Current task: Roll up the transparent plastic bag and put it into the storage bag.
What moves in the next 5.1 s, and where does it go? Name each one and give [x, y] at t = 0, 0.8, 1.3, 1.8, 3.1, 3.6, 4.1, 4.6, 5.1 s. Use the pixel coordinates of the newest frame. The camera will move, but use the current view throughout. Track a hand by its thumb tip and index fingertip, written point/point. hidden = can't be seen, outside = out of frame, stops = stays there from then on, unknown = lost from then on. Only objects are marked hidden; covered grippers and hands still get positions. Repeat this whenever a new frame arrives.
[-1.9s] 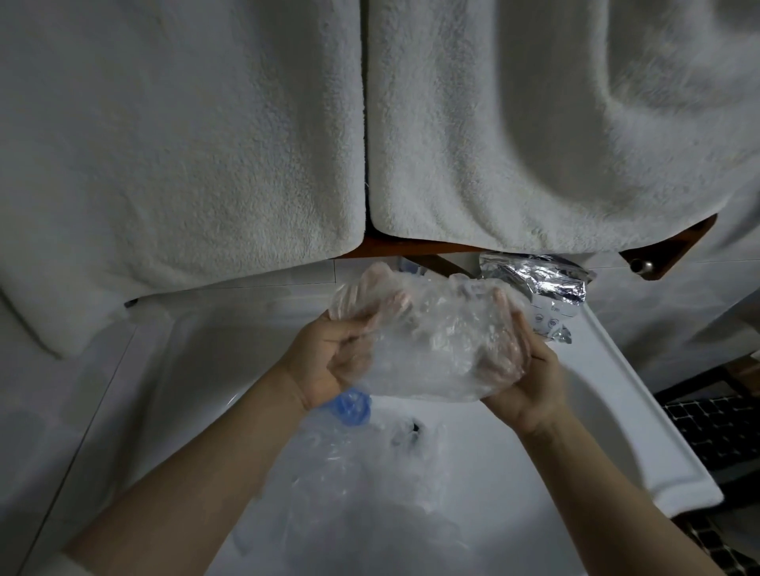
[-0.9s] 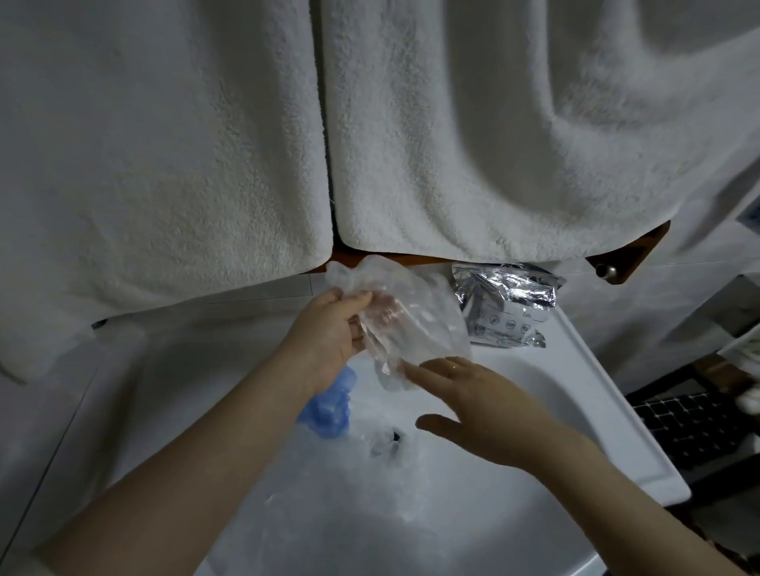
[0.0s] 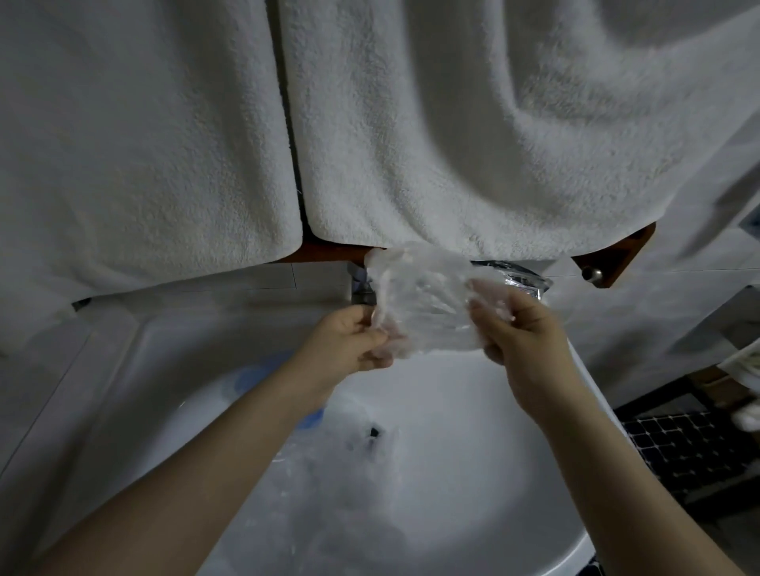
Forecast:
small transparent plastic bag: [430, 299] [453, 299] [450, 297] [439, 308] [453, 302] [443, 313] [444, 313] [464, 367] [453, 360]
left hand: [387, 334]/[398, 324] [411, 320]/[429, 302] [416, 304]/[430, 304] [410, 329]/[416, 310] [407, 317]/[443, 316] [407, 330]/[411, 327] [402, 341]/[410, 338] [390, 350]/[426, 342] [432, 334]/[405, 344]
right hand: [468, 307]/[467, 288] [478, 321]/[457, 310] [490, 315]/[453, 313] [469, 330]/[479, 334] [503, 328]/[478, 313] [473, 331]/[469, 330] [484, 331]/[480, 320] [534, 330]/[508, 343] [464, 305]/[470, 298]

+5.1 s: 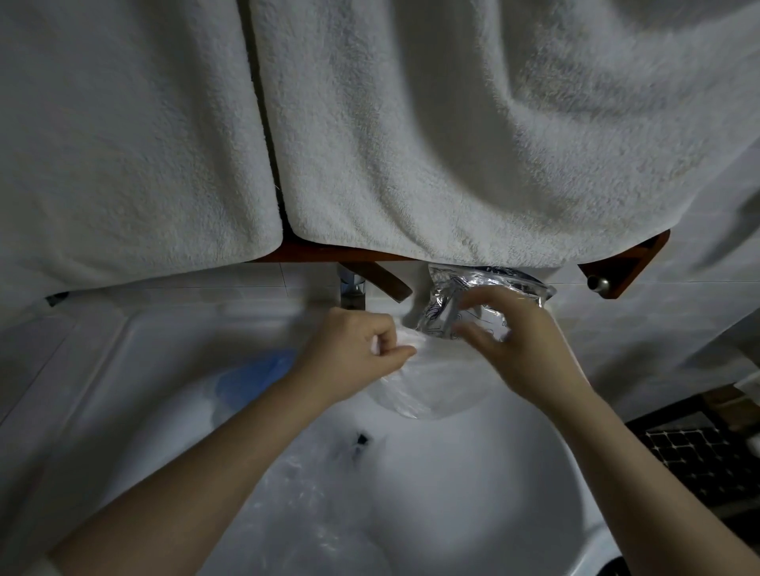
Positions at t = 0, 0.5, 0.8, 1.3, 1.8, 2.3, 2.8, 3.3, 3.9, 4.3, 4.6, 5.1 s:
small transparent plastic bag: [435, 374] [415, 372] [421, 373] [422, 361] [390, 369] [372, 375] [351, 369] [347, 389] [341, 365] [321, 370] [326, 370] [336, 372]
left hand: [414, 345]/[383, 355] [386, 350]/[367, 335] [384, 353]/[382, 326] [387, 332]/[385, 328] [375, 339]/[372, 326] [353, 339]/[360, 336] [338, 354]/[340, 343] [315, 379]/[321, 363] [313, 345]/[323, 344] [297, 345]/[310, 354] [311, 351]/[309, 354] [324, 377]/[325, 363]
right hand: [450, 314]/[458, 307] [432, 330]/[445, 356] [433, 361]/[445, 352] [453, 353]/[455, 362] [404, 358]/[388, 338] [371, 366]/[395, 356] [345, 390]/[366, 351] [372, 372]/[367, 372] [372, 340]/[376, 328] [342, 350]/[349, 328] [357, 364]/[349, 343] [355, 402]/[375, 395]

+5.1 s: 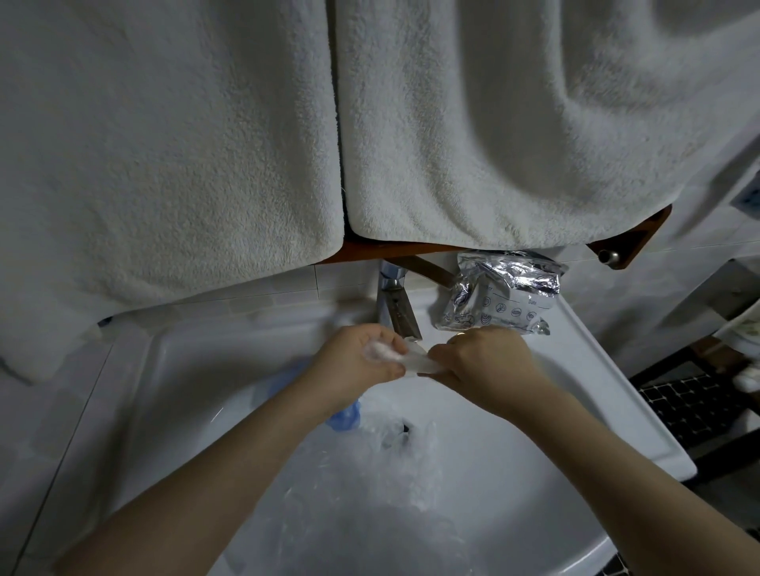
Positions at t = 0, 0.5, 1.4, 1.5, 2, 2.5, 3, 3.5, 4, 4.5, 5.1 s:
small transparent plastic bag: [413, 359] [411, 360] [388, 323] [384, 324] [380, 324] [379, 334] [374, 319] [371, 315] [372, 328] [377, 321] [386, 320]
left hand: [406, 364]/[407, 350] [380, 353]/[386, 349] [385, 307]/[398, 306] [372, 300]/[389, 300] [373, 290]/[385, 299] [353, 272]/[378, 269] [346, 264]/[388, 259] [343, 262]/[391, 264] [353, 277]/[394, 285] [364, 283]/[402, 291] [374, 292]/[413, 305]
right hand: [430, 385]/[452, 375] [439, 363]/[457, 389] [415, 349]/[410, 385] [417, 358]/[403, 384] [417, 356]/[415, 347] [438, 379]/[401, 375] [398, 356]/[398, 371] [393, 355]/[396, 356] [399, 373]/[387, 372] [397, 341]/[410, 353] [400, 355]/[393, 354]

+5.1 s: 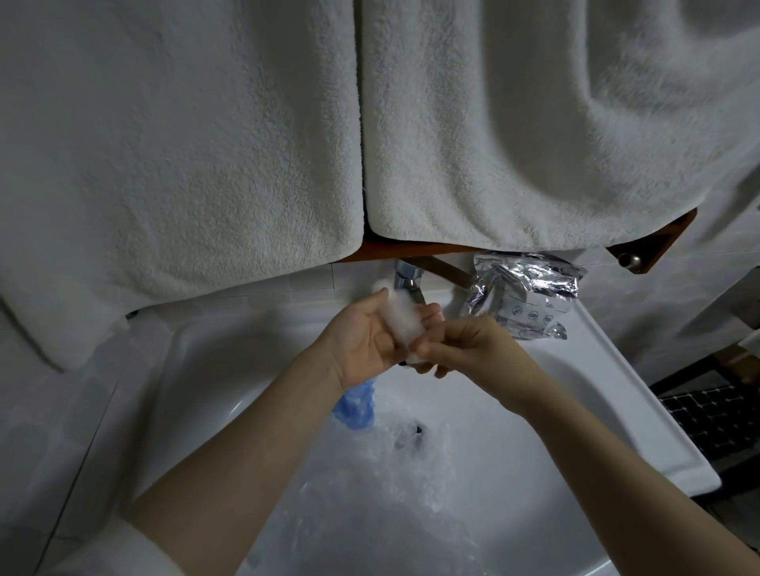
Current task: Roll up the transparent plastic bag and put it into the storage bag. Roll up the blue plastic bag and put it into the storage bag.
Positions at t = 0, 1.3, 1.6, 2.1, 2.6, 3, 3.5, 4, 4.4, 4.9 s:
small transparent plastic bag: [403, 318] [407, 317] [405, 319] [408, 332] [428, 315] [480, 318] [533, 297] [547, 271] hidden hidden
silver foil storage bag: [525, 295] [525, 295] [525, 295] [525, 295] [525, 295] [525, 295] [525, 295] [538, 310] [546, 323] [557, 326]
left hand: [391, 290]/[430, 304] [405, 290]/[426, 298] [396, 284]/[425, 300] [411, 332]/[424, 323] [449, 314]/[458, 320] [493, 335]/[495, 341] [539, 309]/[533, 301] [511, 268]/[503, 279] [505, 288]/[509, 291] [534, 288]/[522, 288]
right hand: [416, 353]/[409, 352] [411, 315]/[432, 312] [408, 319]/[422, 321] [418, 332]/[411, 327] [437, 312]/[439, 311] [474, 314]/[471, 318] [532, 296]/[538, 295] [558, 266]/[561, 277] [554, 267]/[562, 263] [546, 300]/[541, 308]

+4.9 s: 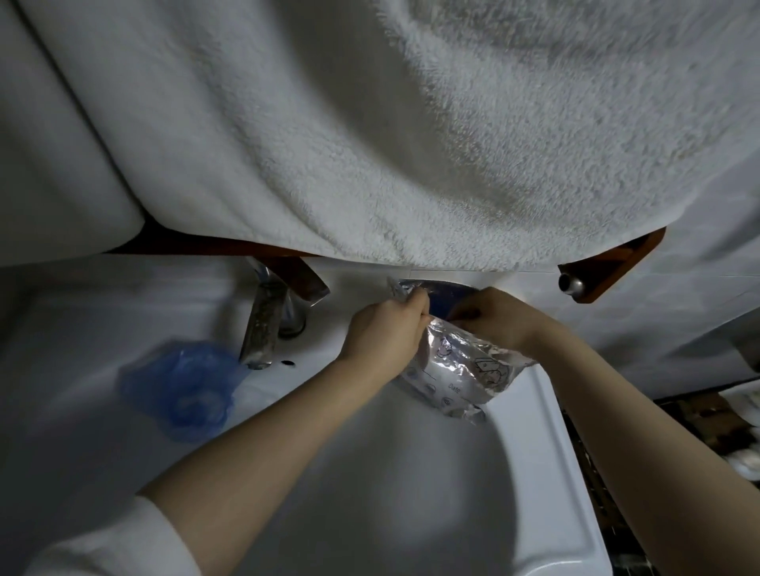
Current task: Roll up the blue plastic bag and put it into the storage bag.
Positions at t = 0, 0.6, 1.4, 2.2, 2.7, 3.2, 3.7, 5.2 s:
blue plastic bag: [184, 387] [184, 387] [180, 406] [122, 418] [185, 361] [179, 390] [167, 408] [177, 381]
silver foil storage bag: [457, 356] [453, 335] [228, 400] stops
left hand: [427, 307]/[419, 302] [404, 354]/[409, 348] [190, 373]/[185, 374] [89, 386]/[140, 380] [160, 379]/[145, 377] [159, 424]/[209, 370] [152, 406]/[145, 402] [154, 311]/[171, 310]
right hand: [449, 322]/[441, 331] [466, 291]/[477, 276] [295, 400]/[300, 407] [244, 358]/[227, 356] [301, 373]/[329, 297] [248, 373]/[252, 367] [291, 374]/[257, 349] [276, 343]/[272, 349]

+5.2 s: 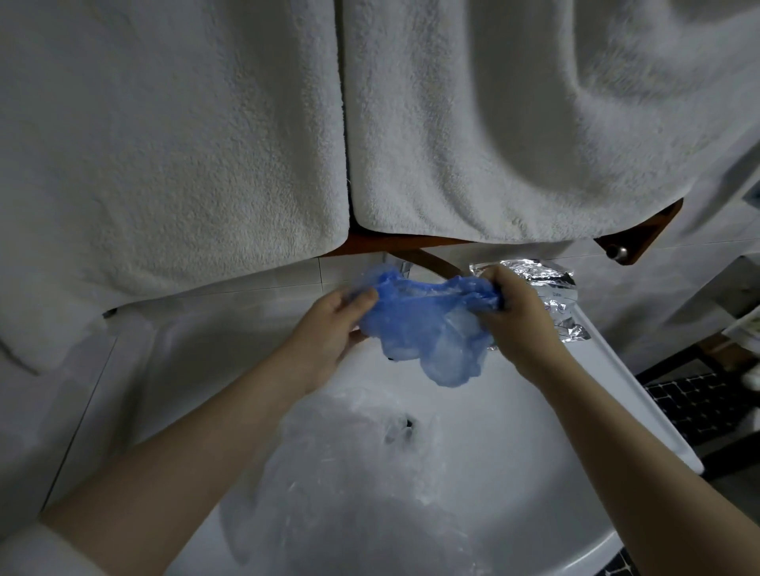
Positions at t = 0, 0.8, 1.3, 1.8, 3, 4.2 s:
blue plastic bag: [427, 323] [426, 316] [427, 311] [425, 309] [450, 293] [487, 289]
left hand: [373, 289]/[385, 287] [412, 302]/[390, 286] [343, 277]/[368, 276] [376, 298]/[386, 294] [364, 274]/[380, 252] [463, 275]/[480, 265]
right hand: [463, 300]/[475, 298] [449, 288]/[442, 283] [517, 286]/[477, 276] [494, 275]/[459, 266] [539, 268]/[494, 265] [525, 328]/[497, 356]

